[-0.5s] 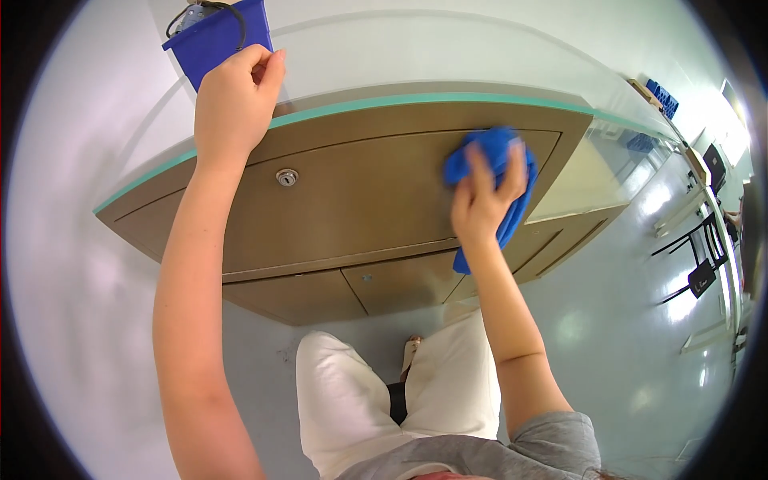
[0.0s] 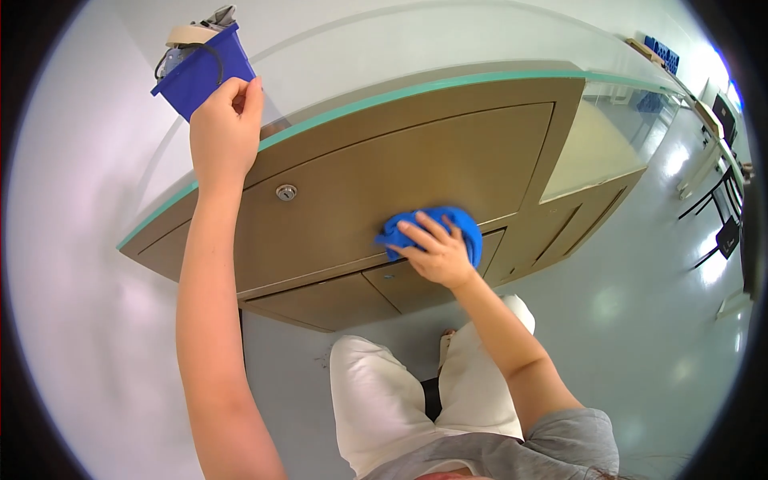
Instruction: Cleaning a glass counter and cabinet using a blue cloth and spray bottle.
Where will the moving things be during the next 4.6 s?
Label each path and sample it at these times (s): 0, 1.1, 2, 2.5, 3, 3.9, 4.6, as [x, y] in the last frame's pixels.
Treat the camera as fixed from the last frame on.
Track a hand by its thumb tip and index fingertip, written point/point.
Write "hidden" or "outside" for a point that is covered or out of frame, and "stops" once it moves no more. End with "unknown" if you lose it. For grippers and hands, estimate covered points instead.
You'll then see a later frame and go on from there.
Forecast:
blue cloth: [432, 233] [534, 158] [531, 161] [532, 161] [533, 162] [485, 172] [509, 162]
left hand: [258, 80]/[250, 102] [251, 83]/[246, 105] [249, 84]/[241, 113] [249, 85]/[243, 112] [247, 85]/[240, 113] stops
right hand: [412, 248]/[396, 243] [521, 148]/[539, 120] [520, 152]/[540, 122] [525, 152]/[542, 124] [523, 152]/[543, 124] [462, 174]/[447, 155] [481, 154]/[481, 128]

